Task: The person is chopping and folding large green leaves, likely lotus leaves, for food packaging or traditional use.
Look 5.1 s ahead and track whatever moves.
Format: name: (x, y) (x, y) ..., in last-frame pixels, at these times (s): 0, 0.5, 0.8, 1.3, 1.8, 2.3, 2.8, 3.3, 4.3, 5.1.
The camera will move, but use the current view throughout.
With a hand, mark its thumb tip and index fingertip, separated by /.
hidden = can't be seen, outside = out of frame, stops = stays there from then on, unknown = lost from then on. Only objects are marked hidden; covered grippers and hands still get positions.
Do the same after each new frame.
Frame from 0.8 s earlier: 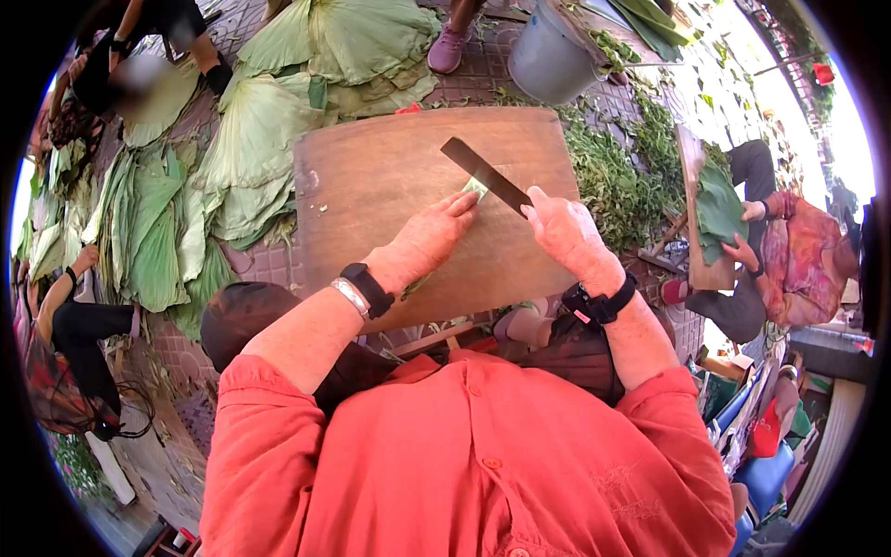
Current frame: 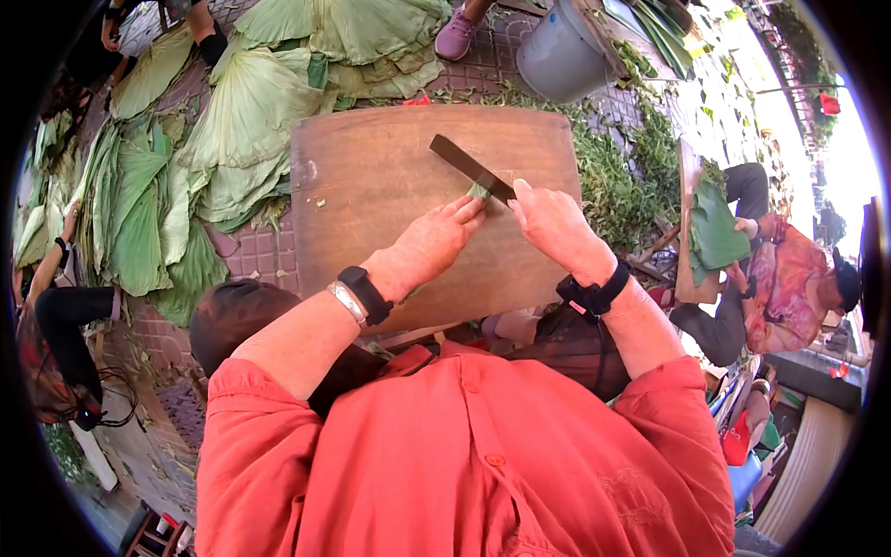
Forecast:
dark rectangular cleaver: (473, 168) (488, 165) (477, 176) (463, 151) (467, 180) (475, 160) (470, 187) (485, 174) (489, 181) (447, 163)
rolled green lotus leaf: (476, 195) (477, 198) (472, 197) (473, 198) (471, 200) (470, 201) (471, 204) (473, 207) stops
right hand: (521, 203)/(528, 202) (524, 206)/(536, 203) (517, 213)/(528, 210) (498, 192)/(508, 189) (509, 217)/(520, 214) (507, 202)/(518, 200) (511, 225)/(520, 221) (514, 216)/(526, 216) (512, 224)/(524, 224) (485, 208)/(493, 207)

